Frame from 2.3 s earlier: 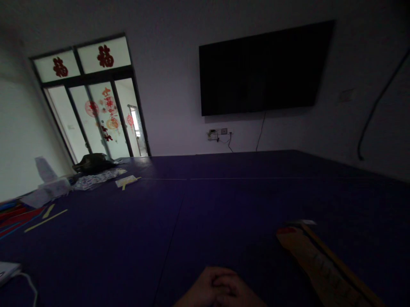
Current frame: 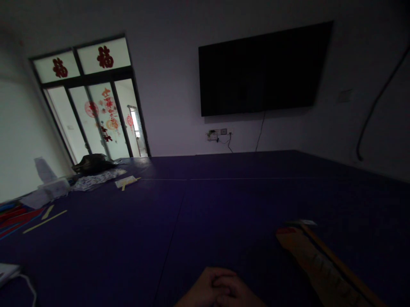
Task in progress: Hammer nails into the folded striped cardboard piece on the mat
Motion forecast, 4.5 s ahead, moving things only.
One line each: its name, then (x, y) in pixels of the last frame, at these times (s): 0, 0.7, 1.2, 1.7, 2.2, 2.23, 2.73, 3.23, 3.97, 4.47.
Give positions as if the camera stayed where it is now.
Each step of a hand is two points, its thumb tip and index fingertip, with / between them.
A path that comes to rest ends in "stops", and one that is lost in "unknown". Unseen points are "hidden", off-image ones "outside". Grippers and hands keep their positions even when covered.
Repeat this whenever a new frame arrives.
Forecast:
striped brown cardboard piece: (326, 270) (326, 270) (326, 270) (326, 270) (326, 270) (326, 270) (340, 299) (263, 280) (249, 292) (238, 271)
left hand: (228, 297)/(236, 279) (229, 299)/(236, 281) (229, 298)/(236, 281) (228, 296)/(234, 280) (229, 295)/(231, 267) (229, 295)/(232, 269) (230, 296)/(236, 282) (221, 280)/(226, 275) (215, 262)/(214, 241) (217, 262)/(220, 256)
right hand: (216, 302)/(210, 294) (217, 303)/(210, 293) (217, 304)/(210, 292) (215, 301)/(210, 300) (264, 280)/(264, 266) (272, 282)/(272, 267) (284, 299)/(288, 283) outside/(249, 288) (268, 238)/(256, 251) (249, 248)/(244, 247)

